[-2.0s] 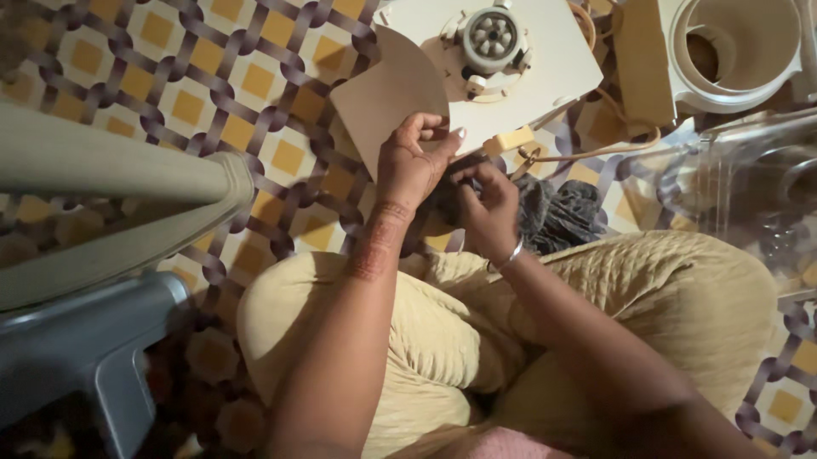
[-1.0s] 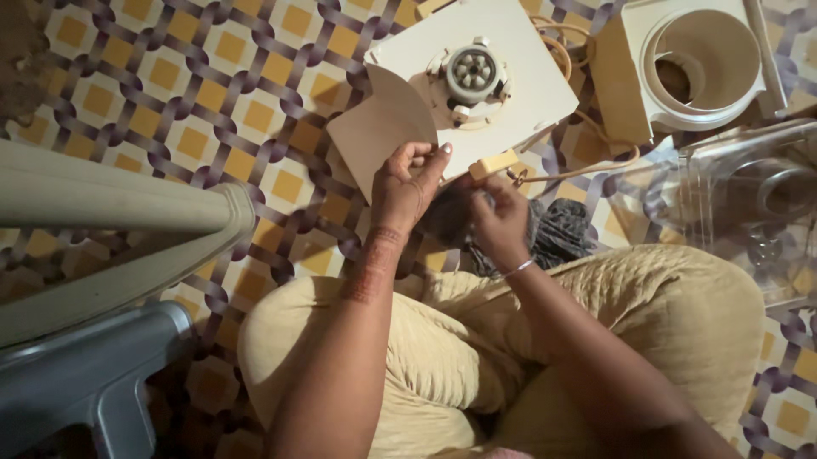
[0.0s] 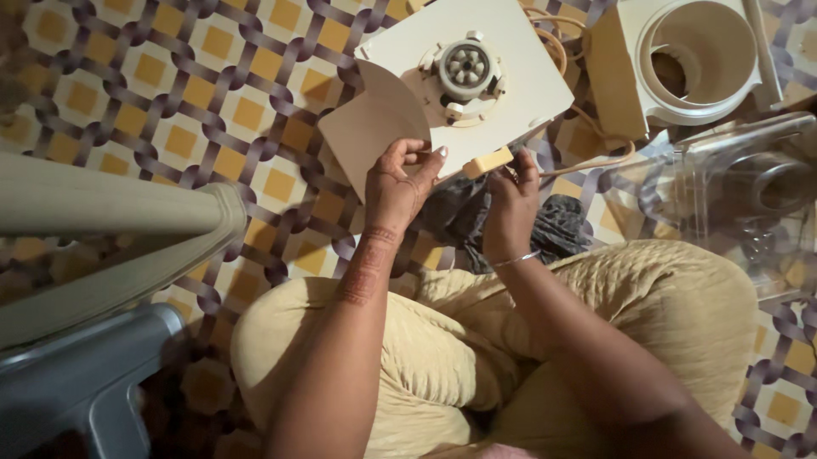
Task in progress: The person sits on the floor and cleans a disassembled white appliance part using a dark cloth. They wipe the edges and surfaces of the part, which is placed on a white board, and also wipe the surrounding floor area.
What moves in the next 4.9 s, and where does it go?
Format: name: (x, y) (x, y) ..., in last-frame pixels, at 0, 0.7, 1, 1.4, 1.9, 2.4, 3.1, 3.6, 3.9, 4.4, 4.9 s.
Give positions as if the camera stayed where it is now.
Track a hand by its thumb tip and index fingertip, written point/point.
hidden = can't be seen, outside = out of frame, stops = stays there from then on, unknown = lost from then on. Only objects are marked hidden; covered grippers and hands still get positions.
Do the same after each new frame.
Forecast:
dark grey cloth: (531, 224) (493, 219) (494, 223) (490, 234) (536, 228) (526, 227) (503, 219) (516, 207) (521, 201) (512, 206) (539, 204)
left hand: (443, 152)/(430, 147) (459, 149)/(427, 141) (488, 165)/(467, 141) (489, 164)/(473, 144) (485, 179)/(468, 173) (478, 154)/(420, 108) (503, 169)/(468, 109) (502, 166)/(429, 99) (503, 168)/(434, 100) (507, 171)/(444, 105) (502, 175)/(437, 110)
right hand: (497, 177)/(517, 149) (510, 170)/(557, 143) (517, 168)/(540, 140) (494, 180)/(513, 150) (470, 220)/(476, 209) (571, 143)/(564, 138) (512, 163)/(513, 160) (552, 138)/(559, 127) (576, 130)/(556, 138) (528, 158)/(535, 158) (553, 148)/(558, 144)

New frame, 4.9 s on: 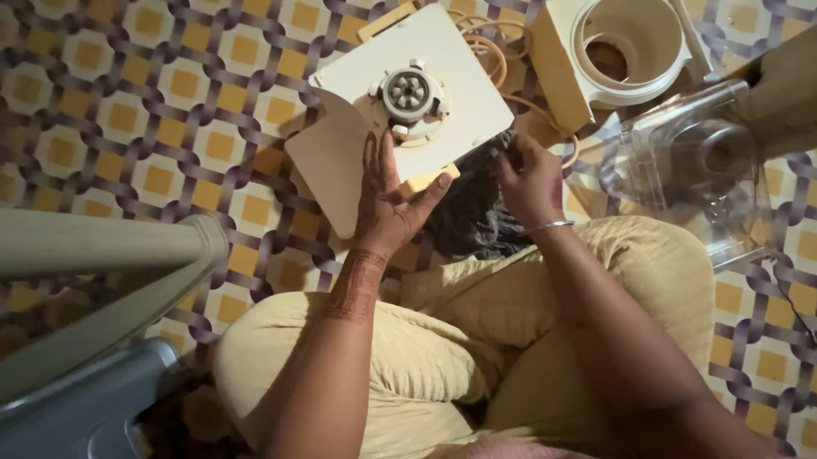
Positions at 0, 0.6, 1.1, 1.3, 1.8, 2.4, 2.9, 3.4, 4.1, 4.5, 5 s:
dark grey cloth: (472, 210) (471, 212) (467, 210) (460, 218) (467, 220) (464, 216) (468, 220) (459, 220) (460, 229) (433, 237) (430, 230)
left hand: (447, 187)/(382, 134) (443, 187)/(385, 131) (439, 177)/(385, 127) (433, 178)/(384, 130) (436, 178)/(389, 132) (432, 178)/(389, 131) (442, 188)/(391, 133) (432, 183)/(388, 132) stops
right hand: (495, 157)/(500, 153) (496, 164)/(501, 160) (499, 151)/(506, 141) (490, 168)/(498, 149) (475, 172)/(485, 143) (490, 176)/(491, 137) (465, 187)/(503, 131) (502, 169)/(497, 126) (535, 123)/(475, 132) (566, 141)/(504, 130) (494, 175)/(437, 177)

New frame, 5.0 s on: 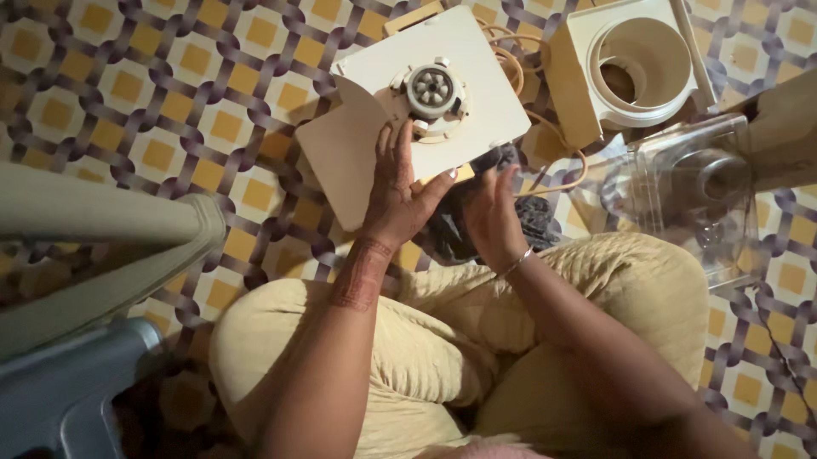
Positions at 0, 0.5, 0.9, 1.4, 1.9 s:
right hand: (512, 169)/(456, 168) (571, 149)/(471, 155) (534, 143)/(458, 157) (538, 130)/(475, 161) (569, 133)/(493, 162)

